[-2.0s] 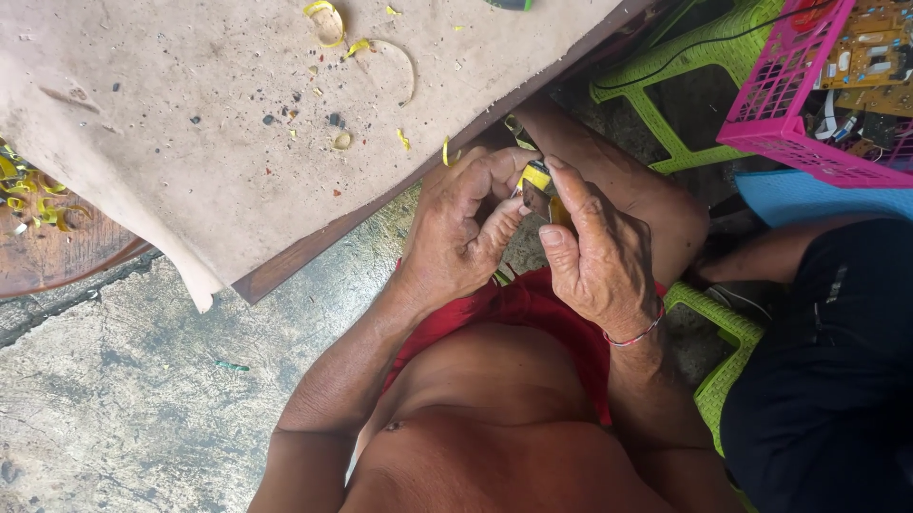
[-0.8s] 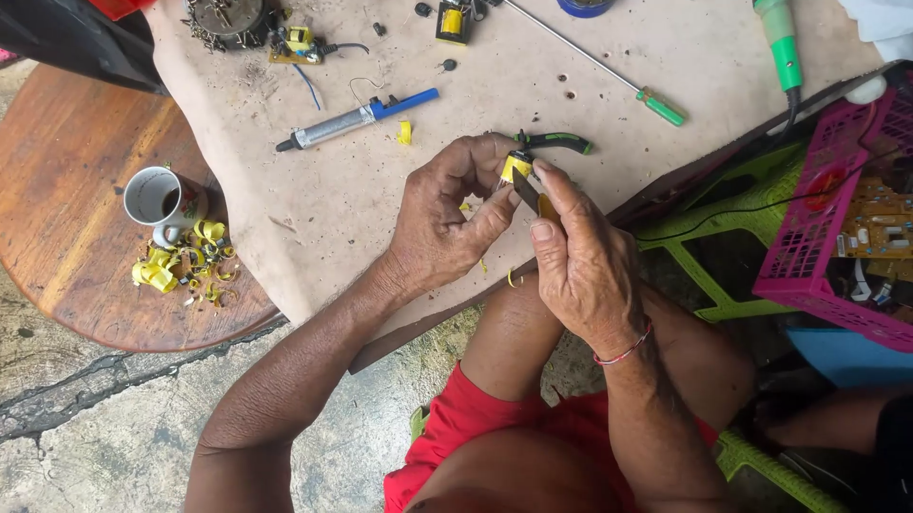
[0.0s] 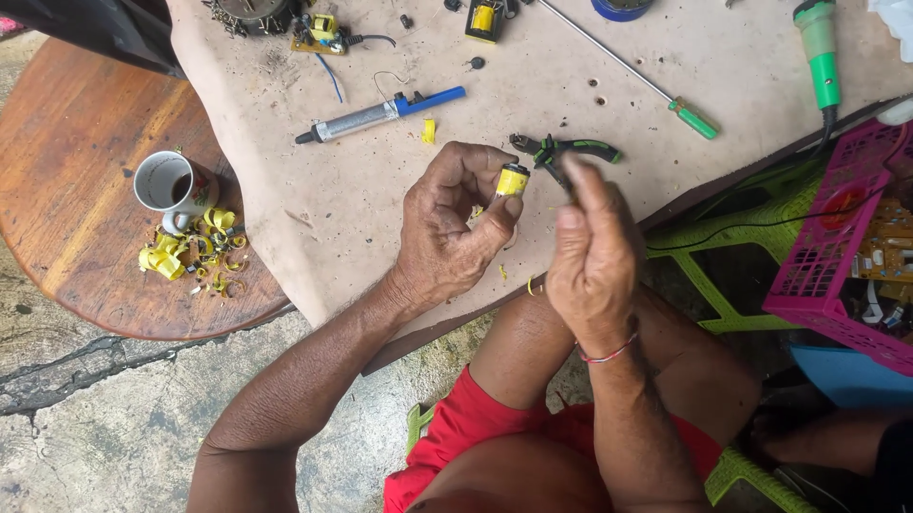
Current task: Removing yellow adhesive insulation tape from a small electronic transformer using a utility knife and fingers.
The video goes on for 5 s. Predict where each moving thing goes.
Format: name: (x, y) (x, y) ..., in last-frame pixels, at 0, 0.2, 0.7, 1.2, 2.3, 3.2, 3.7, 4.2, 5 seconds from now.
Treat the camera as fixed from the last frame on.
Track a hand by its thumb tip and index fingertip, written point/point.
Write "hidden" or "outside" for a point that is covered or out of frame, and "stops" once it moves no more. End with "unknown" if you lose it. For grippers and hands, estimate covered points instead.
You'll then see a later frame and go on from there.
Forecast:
utility knife with amber handle: (571, 192) (594, 193) (539, 215) (537, 213) (542, 222) (545, 224) (546, 226) (557, 227) (562, 225)
right hand: (582, 203)/(572, 147) (601, 210)/(591, 148) (538, 232)/(530, 169) (534, 233)/(532, 180) (545, 238)/(535, 177) (556, 240)/(546, 167) (551, 251)/(534, 185) (564, 244)/(541, 182) (566, 240)/(541, 179)

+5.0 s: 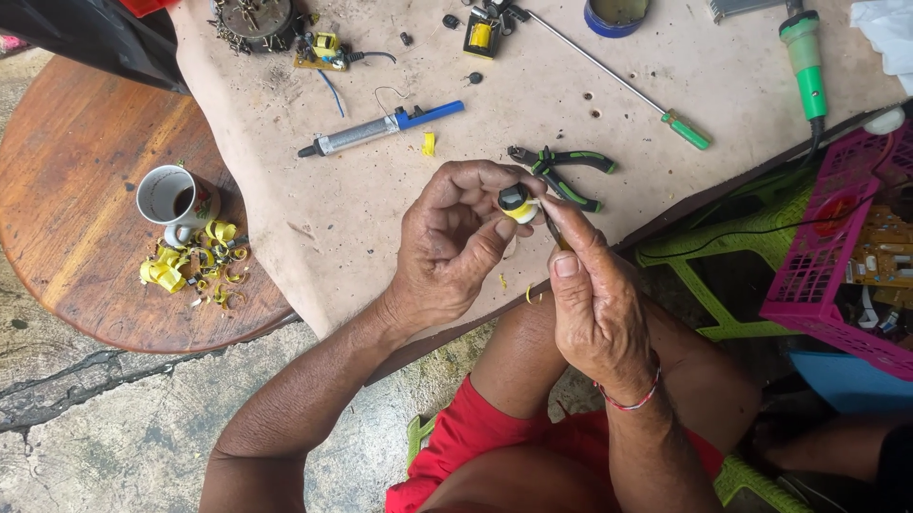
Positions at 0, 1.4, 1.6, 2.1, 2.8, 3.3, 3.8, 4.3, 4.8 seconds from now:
small yellow-taped transformer: (518, 202) (518, 183) (519, 185) (520, 189) (521, 194) (505, 200) (481, 162) stops
utility knife with amber handle: (558, 237) (551, 235) (553, 232) (547, 230) (553, 234) (557, 238) (565, 237) (544, 238) (592, 241)
left hand: (516, 221)/(514, 181) (508, 202)/(521, 156) (503, 197)/(525, 159) (501, 197)/(527, 165) (506, 206)/(526, 167) (516, 213)/(537, 170) (473, 175)/(489, 124) (467, 168)/(493, 144) (462, 169)/(494, 135)
right hand: (562, 251)/(537, 192) (556, 253)/(541, 195) (558, 249)/(545, 193) (554, 251)/(538, 193) (562, 253)/(541, 195) (567, 251)/(540, 195) (538, 242)/(547, 194) (525, 235)/(548, 247) (567, 226)/(565, 209)

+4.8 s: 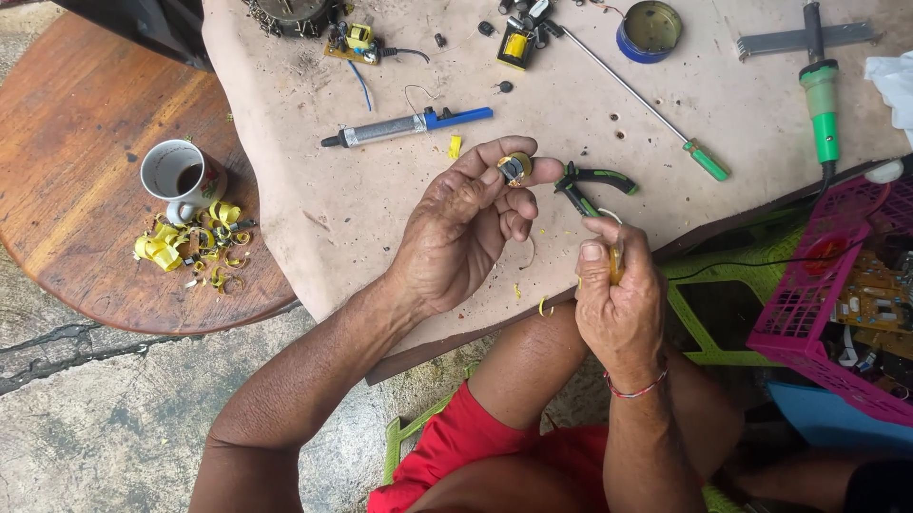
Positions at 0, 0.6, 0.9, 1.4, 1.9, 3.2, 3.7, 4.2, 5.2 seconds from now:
small yellow-taped transformer: (515, 170) (528, 179) (532, 188) (533, 194) (541, 203) (534, 208) (546, 211) (535, 220) (535, 225)
utility knife with amber handle: (613, 261) (585, 249) (587, 247) (575, 233) (556, 245) (540, 236) (548, 244) (605, 227) (561, 267)
left hand: (501, 178)/(531, 147) (516, 191)/(535, 150) (516, 200)/(538, 165) (515, 201)/(535, 169) (526, 214)/(538, 185) (509, 223)/(520, 197) (527, 232)/(538, 199) (525, 230)/(529, 211) (539, 249)/(523, 215)
right hand: (591, 244)/(588, 226) (578, 266)/(586, 216) (579, 265)/(603, 217) (579, 251)/(573, 193) (557, 268)/(566, 195) (539, 256)/(558, 200) (544, 264)/(556, 231) (602, 245)/(610, 209) (565, 289)/(563, 229)

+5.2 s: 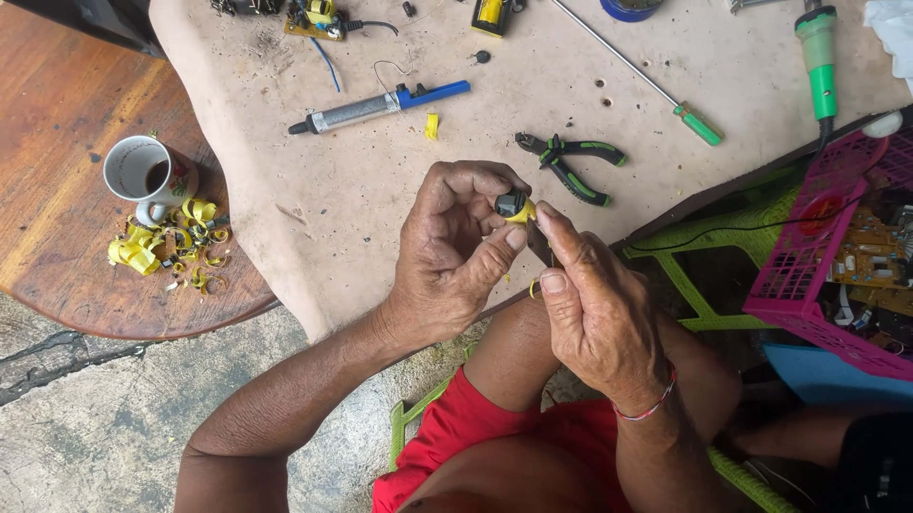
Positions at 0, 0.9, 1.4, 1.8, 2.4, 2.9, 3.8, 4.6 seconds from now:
small yellow-taped transformer: (515, 208) (510, 207) (513, 214) (516, 220) (514, 219) (510, 220) (509, 223) (510, 243)
left hand: (521, 233)/(502, 198) (516, 234)/(496, 195) (515, 237)/(500, 202) (517, 242)/(501, 210) (518, 243)/(500, 208) (514, 240)/(499, 215) (516, 246)/(497, 219) (501, 265)/(507, 240)

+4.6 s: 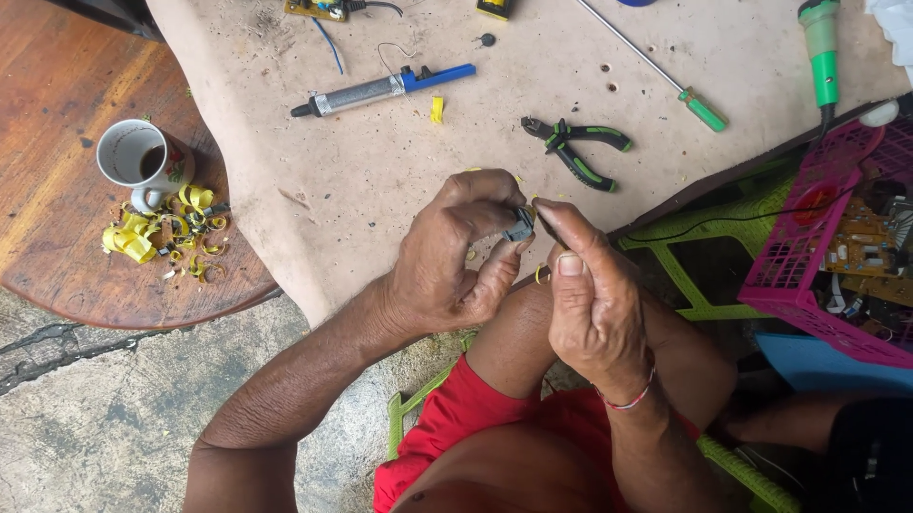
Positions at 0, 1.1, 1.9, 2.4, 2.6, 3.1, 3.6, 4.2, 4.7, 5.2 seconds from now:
small yellow-taped transformer: (519, 224) (515, 205) (506, 207) (520, 211) (518, 208) (520, 211) (519, 216) (519, 207) stops
utility knife with amber handle: (558, 239) (551, 247) (592, 225) (555, 254) (550, 251) (552, 248) (555, 243) (555, 241) (564, 222) (560, 236)
left hand: (510, 246)/(516, 220) (520, 226)/(505, 200) (511, 225)/(495, 203) (523, 234)/(514, 198) (523, 229)/(513, 198) (527, 235)/(518, 198) (533, 259)/(521, 184) (521, 227)/(527, 189) (528, 232)/(527, 193) (533, 234)/(536, 192)
right hand: (565, 257)/(546, 203) (556, 267)/(544, 209) (596, 245)/(581, 182) (555, 276)/(550, 215) (554, 269)/(545, 212) (556, 268)/(547, 215) (565, 268)/(553, 214) (558, 263)/(549, 208) (569, 243)/(565, 190) (563, 259)/(559, 203)

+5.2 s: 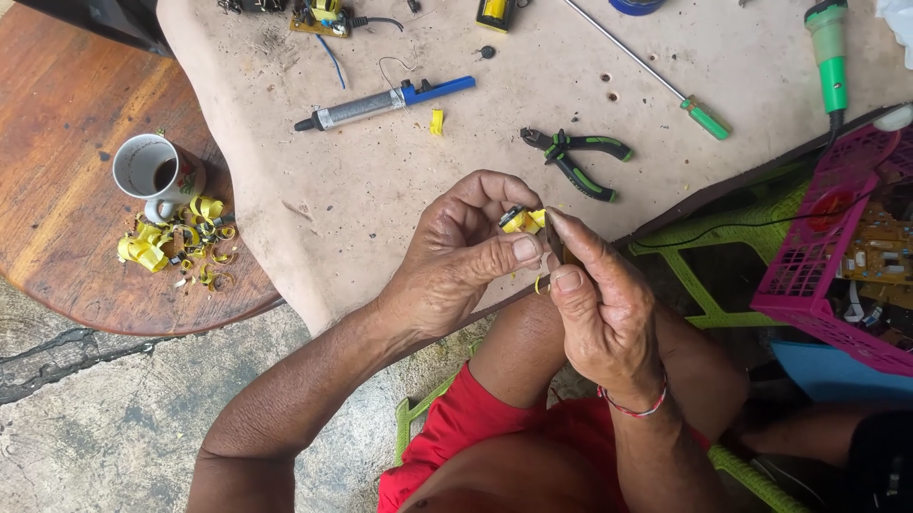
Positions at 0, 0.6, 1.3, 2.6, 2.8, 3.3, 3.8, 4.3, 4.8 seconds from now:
small yellow-taped transformer: (518, 222) (513, 216) (513, 210) (515, 223) (515, 226) (502, 215) (495, 229) (482, 224) (493, 229)
utility knife with amber handle: (559, 249) (582, 220) (597, 219) (585, 235) (566, 243) (629, 233) (578, 242) (574, 247) (587, 240)
strip of yellow tape: (535, 218) (549, 201) (558, 198) (557, 223) (556, 227) (541, 217) (531, 220) (529, 229) (547, 228)
left hand: (530, 250)/(534, 207) (531, 241)/(528, 201) (530, 237)/(528, 194) (537, 252)/(525, 209) (532, 250)/(525, 216) (527, 230)/(511, 197) (516, 219)/(523, 215) (507, 221)/(513, 225) (515, 235)/(523, 232)
right hand: (563, 273)/(559, 216) (584, 243)/(583, 186) (598, 244)/(602, 185) (539, 214)/(541, 198) (553, 224)/(543, 214) (571, 225)/(574, 196) (551, 218)/(542, 220) (520, 240)/(528, 209) (540, 223)/(534, 220)

